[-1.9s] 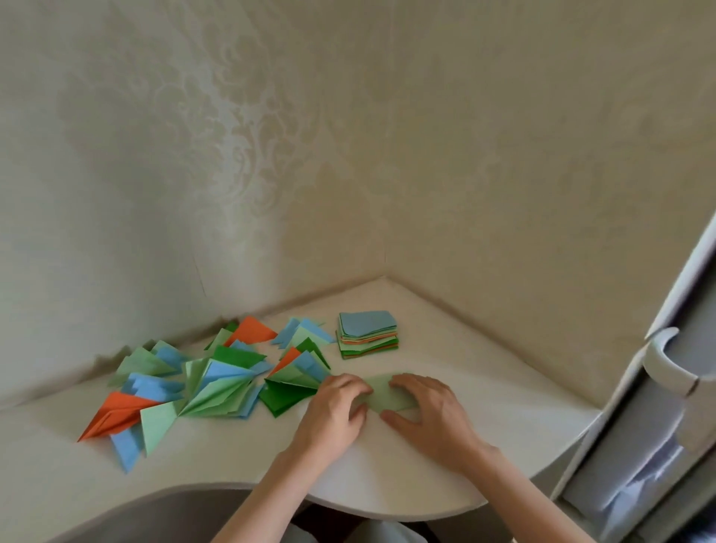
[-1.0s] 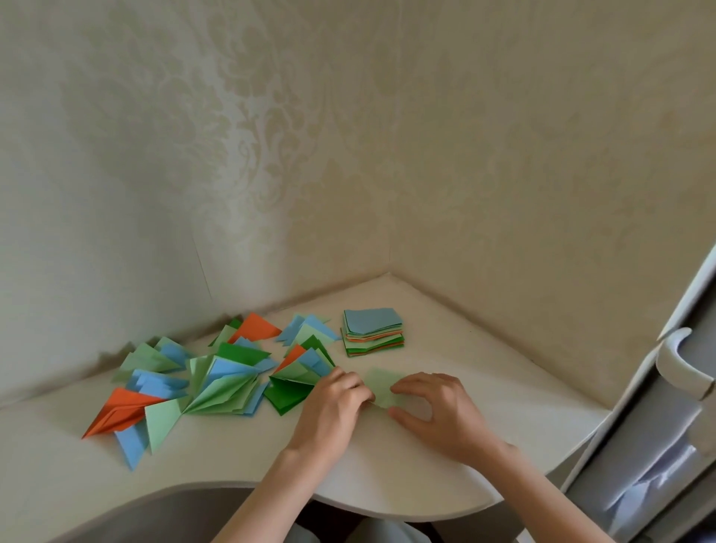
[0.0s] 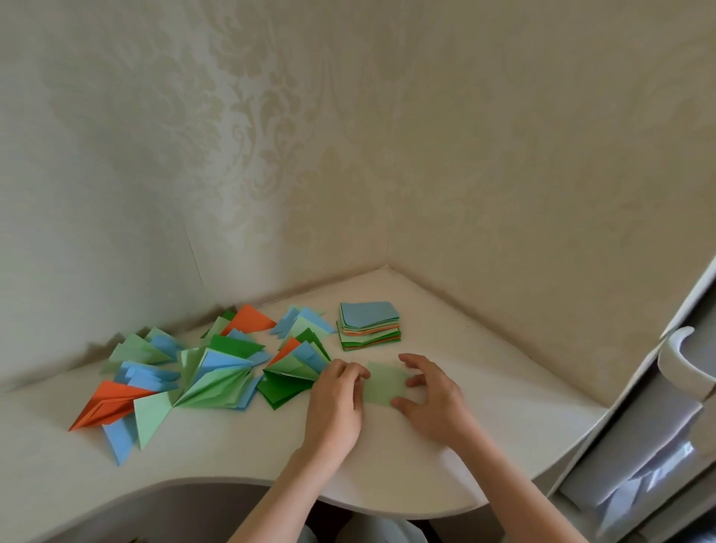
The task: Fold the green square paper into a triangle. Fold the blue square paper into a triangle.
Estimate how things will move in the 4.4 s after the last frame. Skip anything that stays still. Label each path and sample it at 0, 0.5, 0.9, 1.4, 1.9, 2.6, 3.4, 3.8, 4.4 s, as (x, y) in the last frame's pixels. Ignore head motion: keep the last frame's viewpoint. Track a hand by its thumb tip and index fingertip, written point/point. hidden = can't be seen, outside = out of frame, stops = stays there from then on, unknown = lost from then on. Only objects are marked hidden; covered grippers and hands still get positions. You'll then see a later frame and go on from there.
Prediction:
light green paper: (385, 383) (388, 392) (370, 398) (373, 395) (371, 399) (371, 403) (276, 417) (283, 395) (266, 400)
left hand: (358, 382)/(366, 372) (391, 397)/(382, 379) (358, 399)/(357, 390) (361, 391)/(360, 381) (345, 393)/(357, 382) (365, 393)/(366, 388) (280, 425)/(274, 412) (281, 406)/(273, 403) (349, 328)/(352, 307)
right hand: (391, 399)/(398, 357) (407, 403)/(391, 379) (380, 395)/(387, 400) (375, 392)/(394, 382) (395, 400)/(397, 387) (388, 401)/(391, 391) (291, 392)/(297, 360) (313, 383)/(310, 379) (365, 337)/(370, 305)

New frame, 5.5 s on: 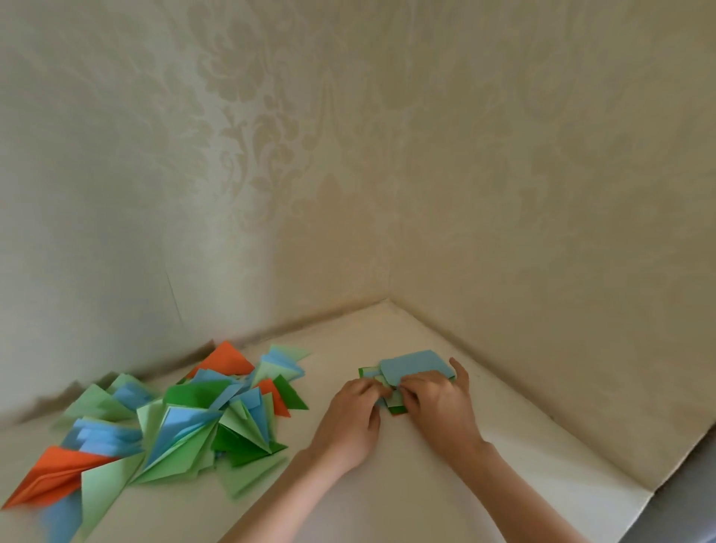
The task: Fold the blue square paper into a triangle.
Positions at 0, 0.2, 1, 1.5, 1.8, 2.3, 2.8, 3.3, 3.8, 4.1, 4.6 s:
blue paper: (415, 367) (407, 370) (411, 442) (404, 441) (404, 443) (393, 453) (383, 456) (385, 452) (379, 455) (379, 449) (390, 467)
left hand: (374, 399)/(390, 382) (374, 403)/(389, 382) (383, 461)/(391, 459) (385, 459)/(392, 453) (361, 460)/(387, 449) (363, 465)/(378, 458) (370, 462)/(374, 455) (372, 454)/(371, 442) (340, 452)/(360, 440) (401, 484)/(399, 446) (380, 489)/(385, 471)
right hand: (407, 389)/(404, 399) (402, 398)/(408, 400) (388, 466)/(393, 462) (400, 472)/(400, 455) (389, 467)/(394, 465) (400, 473)/(402, 468) (392, 471)/(398, 474) (383, 463)/(399, 455) (394, 466)/(399, 445) (400, 467)/(395, 451) (429, 503)/(388, 443)

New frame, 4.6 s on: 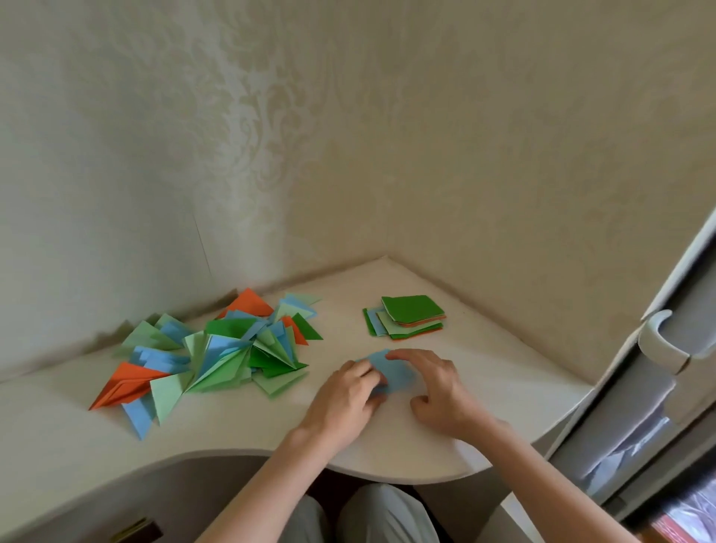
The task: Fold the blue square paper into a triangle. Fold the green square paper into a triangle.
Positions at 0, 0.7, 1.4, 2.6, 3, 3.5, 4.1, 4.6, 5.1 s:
blue paper: (392, 371) (374, 367) (372, 372) (342, 316) (342, 315) (337, 314) stops
dark green paper: (413, 309) (413, 309) (413, 309) (408, 305) (410, 307) (411, 314) (395, 351) stops
left hand: (384, 387)/(387, 376) (363, 364)/(358, 356) (346, 369)/(347, 353) (325, 302)/(329, 300) (326, 302)/(336, 288) (371, 357)/(376, 343) (379, 375)/(380, 367) (384, 366)/(378, 363) (364, 362)/(378, 358)
right hand: (422, 397)/(389, 356) (377, 363)/(384, 356) (390, 376)/(390, 358) (402, 318)/(406, 299) (404, 323)/(401, 329) (408, 319)/(408, 327) (384, 375)/(383, 375) (385, 370)/(390, 360) (385, 371)/(388, 358)

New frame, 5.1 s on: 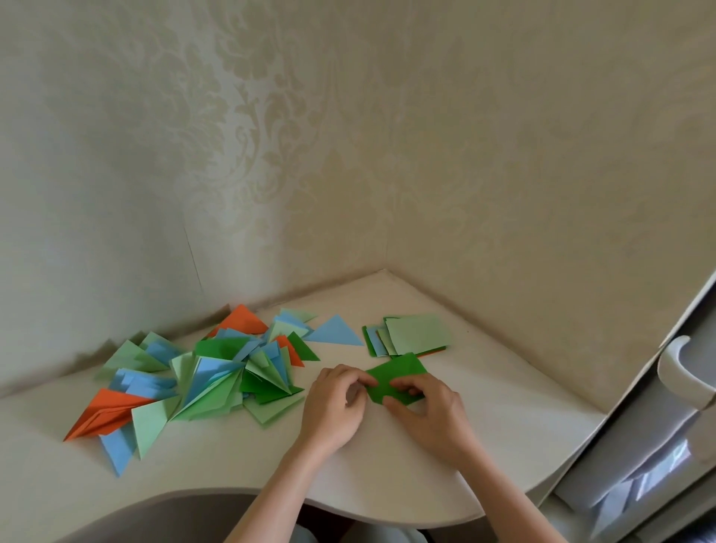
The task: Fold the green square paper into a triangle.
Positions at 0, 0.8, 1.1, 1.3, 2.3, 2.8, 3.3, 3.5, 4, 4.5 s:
dark green paper: (396, 378) (395, 387) (394, 387) (396, 388) (394, 389) (368, 399) (365, 391) stops
left hand: (364, 387)/(379, 382) (381, 394)/(385, 392) (381, 392)/(382, 387) (392, 390)/(385, 379) (409, 412)/(399, 383) (355, 414)/(350, 409) (353, 387)/(337, 393) (356, 386)/(335, 389) (332, 392)/(338, 391) (363, 392)/(345, 372)
right hand: (386, 397)/(389, 383) (399, 412)/(404, 410) (396, 403)/(408, 407) (394, 401)/(406, 401) (425, 407)/(407, 380) (388, 418)/(378, 386) (366, 388)/(373, 376) (361, 391)/(372, 375) (390, 398)/(385, 379) (392, 396)/(382, 380)

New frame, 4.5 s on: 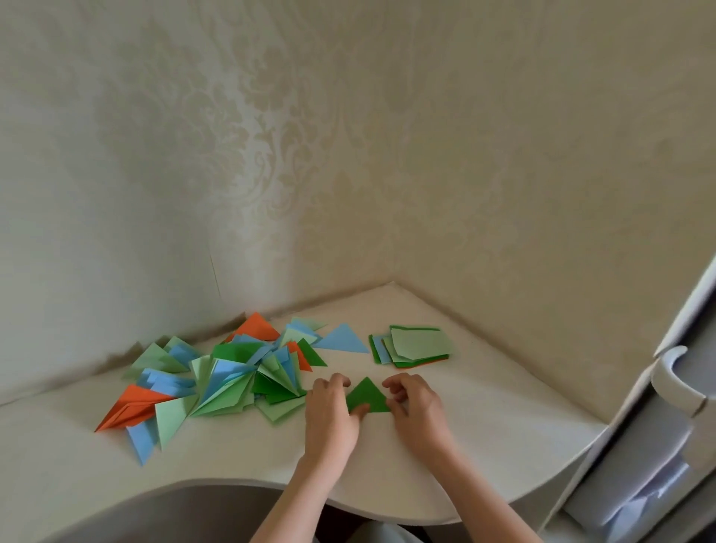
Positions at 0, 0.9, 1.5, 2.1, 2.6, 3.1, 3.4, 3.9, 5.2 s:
dark green paper: (367, 396) (348, 349) stops
light green paper: (420, 343) (419, 340) (417, 346) (404, 389) (401, 390) (394, 394) (390, 386) (388, 398) (393, 402)
left hand: (366, 396)/(350, 377) (338, 342)/(335, 335) (368, 364)/(372, 347) (387, 405)/(391, 390) (383, 404)/(392, 388) (361, 412)/(385, 390) (365, 403)/(377, 396) (385, 409)/(382, 395) (397, 427)/(389, 395)
right hand: (394, 401)/(385, 385) (412, 363)/(409, 366) (412, 380)/(418, 378) (390, 412)/(393, 411) (393, 412)/(397, 395) (393, 411)/(395, 411) (396, 398)/(398, 399) (394, 415)/(402, 416) (440, 415)/(407, 387)

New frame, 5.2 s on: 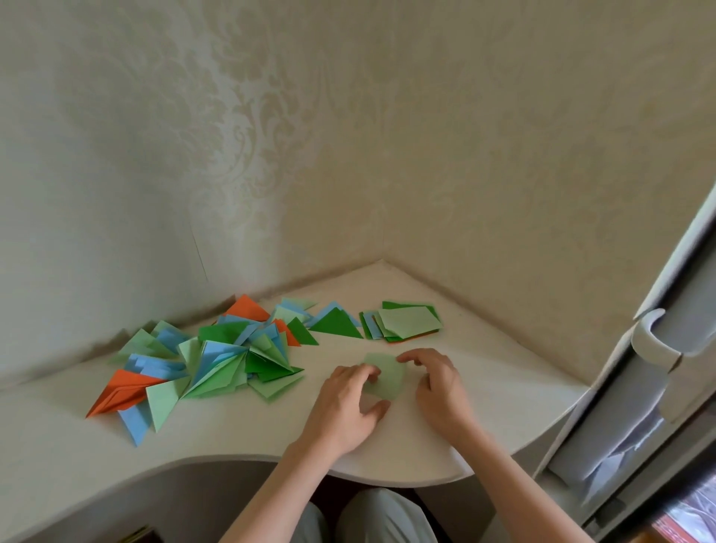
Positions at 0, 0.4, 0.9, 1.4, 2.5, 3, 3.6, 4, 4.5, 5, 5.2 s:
light green paper: (385, 375) (366, 384) (358, 369) (357, 371) (362, 367) (339, 332) (329, 341) stops
light green paper: (409, 321) (409, 321) (409, 321) (409, 321) (409, 321) (406, 318) (396, 352) (398, 360) (399, 361) (394, 361) (386, 364)
left hand: (389, 398)/(381, 368) (371, 401)/(364, 375) (352, 373)/(352, 362) (352, 372)/(345, 356) (363, 368)/(356, 360) (331, 326)/(326, 315) (360, 357)/(369, 342) (378, 382)/(378, 363) (380, 378)/(382, 360) (357, 386)/(379, 362) (362, 378)/(374, 362)
right hand: (431, 385)/(399, 360) (396, 387)/(370, 362) (369, 371)/(373, 360) (366, 370)/(373, 350) (380, 370)/(376, 359) (395, 332)/(395, 329) (391, 374)/(392, 376) (385, 382)/(387, 372) (391, 383)/(388, 365) (386, 376)/(385, 375) (387, 372)/(386, 376)

